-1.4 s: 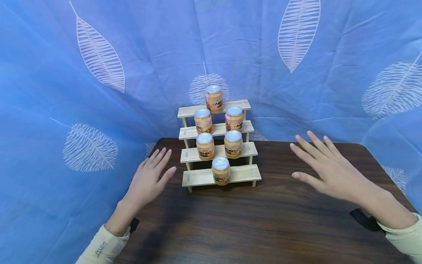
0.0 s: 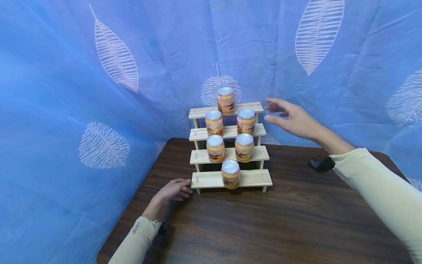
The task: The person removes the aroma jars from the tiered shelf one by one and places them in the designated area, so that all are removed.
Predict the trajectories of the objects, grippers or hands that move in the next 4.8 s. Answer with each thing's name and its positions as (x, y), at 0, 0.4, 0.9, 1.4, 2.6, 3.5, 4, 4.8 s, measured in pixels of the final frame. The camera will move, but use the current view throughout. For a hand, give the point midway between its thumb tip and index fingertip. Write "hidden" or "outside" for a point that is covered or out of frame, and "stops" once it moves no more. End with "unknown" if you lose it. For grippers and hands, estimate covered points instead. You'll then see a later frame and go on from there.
orange aroma jar with silver lid: (226, 100) (226, 100) (226, 100) (226, 100) (226, 102) (227, 96) (242, 84) (289, 102)
right hand: (270, 107) (264, 101) (257, 98) (246, 96) (228, 96) (229, 89) (245, 77) (293, 97)

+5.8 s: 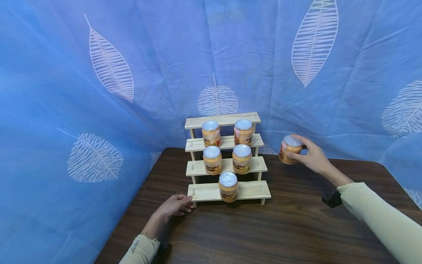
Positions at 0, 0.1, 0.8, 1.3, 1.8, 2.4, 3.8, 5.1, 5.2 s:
orange aroma jar with silver lid: (290, 150) (290, 152) (280, 163) (278, 168) (277, 170) (277, 169) (272, 172) stops
right hand: (294, 144) (294, 146) (283, 158) (281, 163) (280, 165) (281, 164) (269, 129) (215, 115) (214, 117)

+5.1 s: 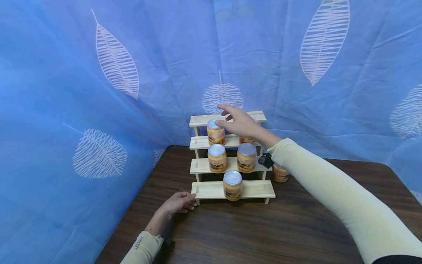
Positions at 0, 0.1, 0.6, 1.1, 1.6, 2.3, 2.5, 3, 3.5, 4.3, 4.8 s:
orange aroma jar with silver lid: (216, 133) (216, 133) (216, 133) (215, 132) (215, 132) (215, 132) (216, 128) (227, 112) (251, 111) (292, 130) (314, 143)
right hand: (221, 114) (219, 115) (215, 119) (215, 124) (216, 126) (215, 125) (216, 120) (228, 103) (254, 102) (297, 122) (319, 135)

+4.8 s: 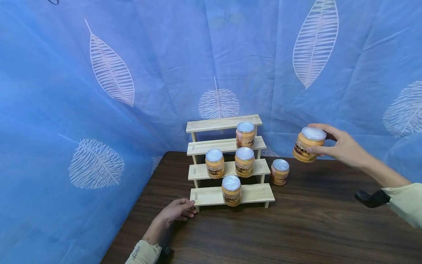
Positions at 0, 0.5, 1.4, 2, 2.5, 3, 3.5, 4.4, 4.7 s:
orange aroma jar with silver lid: (309, 144) (312, 156) (310, 166) (305, 169) (304, 171) stops
right hand: (314, 137) (319, 148) (313, 160) (307, 164) (305, 165) (305, 165) (307, 160) (289, 137) (276, 131)

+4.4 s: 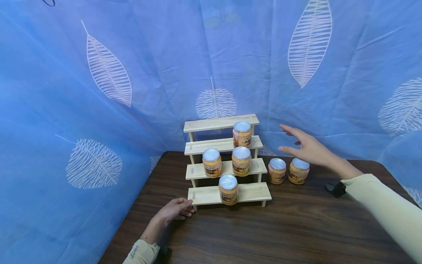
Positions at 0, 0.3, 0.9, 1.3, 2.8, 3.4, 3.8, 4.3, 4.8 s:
orange aroma jar with silver lid: (242, 135) (242, 135) (242, 135) (242, 135) (242, 135) (248, 132) (256, 130) (269, 138) (281, 157)
right hand: (285, 136) (272, 130) (255, 125) (249, 127) (243, 131) (250, 127) (258, 124) (272, 132) (285, 151)

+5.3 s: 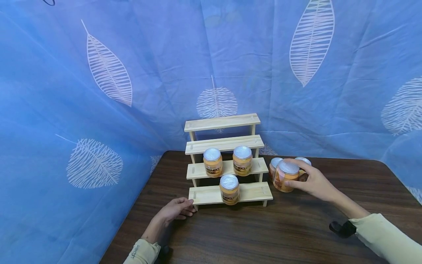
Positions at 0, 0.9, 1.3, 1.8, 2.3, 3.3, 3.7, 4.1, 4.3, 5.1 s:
orange aroma jar with silver lid: (286, 176) (287, 190) stops
right hand: (290, 171) (290, 185) (289, 186) (289, 187) (289, 185) (276, 149) (253, 138) (237, 137) (229, 138) (213, 152)

